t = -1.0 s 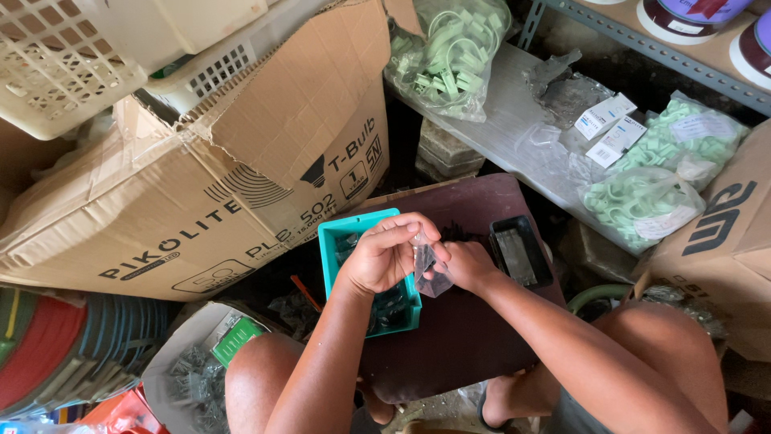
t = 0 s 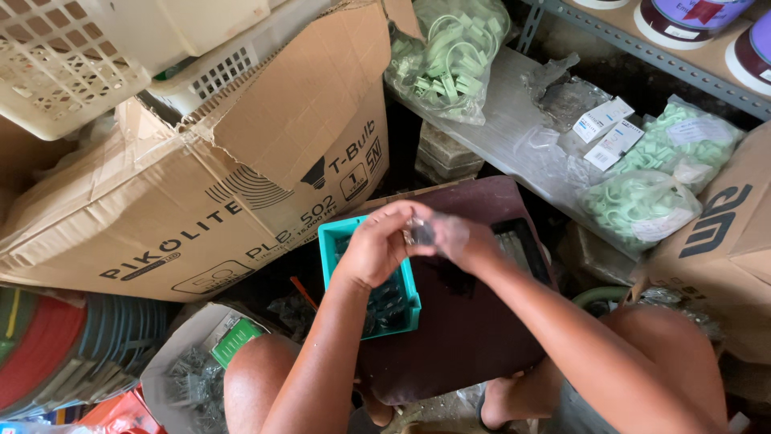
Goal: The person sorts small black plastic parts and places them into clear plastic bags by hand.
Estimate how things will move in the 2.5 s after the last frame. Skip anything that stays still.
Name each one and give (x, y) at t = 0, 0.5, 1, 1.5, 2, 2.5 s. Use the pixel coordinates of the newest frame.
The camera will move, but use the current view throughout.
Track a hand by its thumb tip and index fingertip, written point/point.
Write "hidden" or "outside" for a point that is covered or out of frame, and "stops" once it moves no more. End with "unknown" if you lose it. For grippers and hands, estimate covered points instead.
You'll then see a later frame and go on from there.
small clear plastic bag of black parts: (434, 233) (421, 194) (432, 201) (429, 208) (428, 213) (414, 203)
left hand: (410, 210)/(428, 212) (388, 195)/(402, 185) (402, 200)/(418, 189) (401, 204)/(417, 191) (403, 207)/(419, 197) (382, 201)/(396, 193)
right hand: (433, 235)/(442, 230) (483, 171)/(483, 165) (457, 189)/(452, 188) (437, 220)/(432, 199) (449, 212)/(446, 203) (443, 259)/(441, 260)

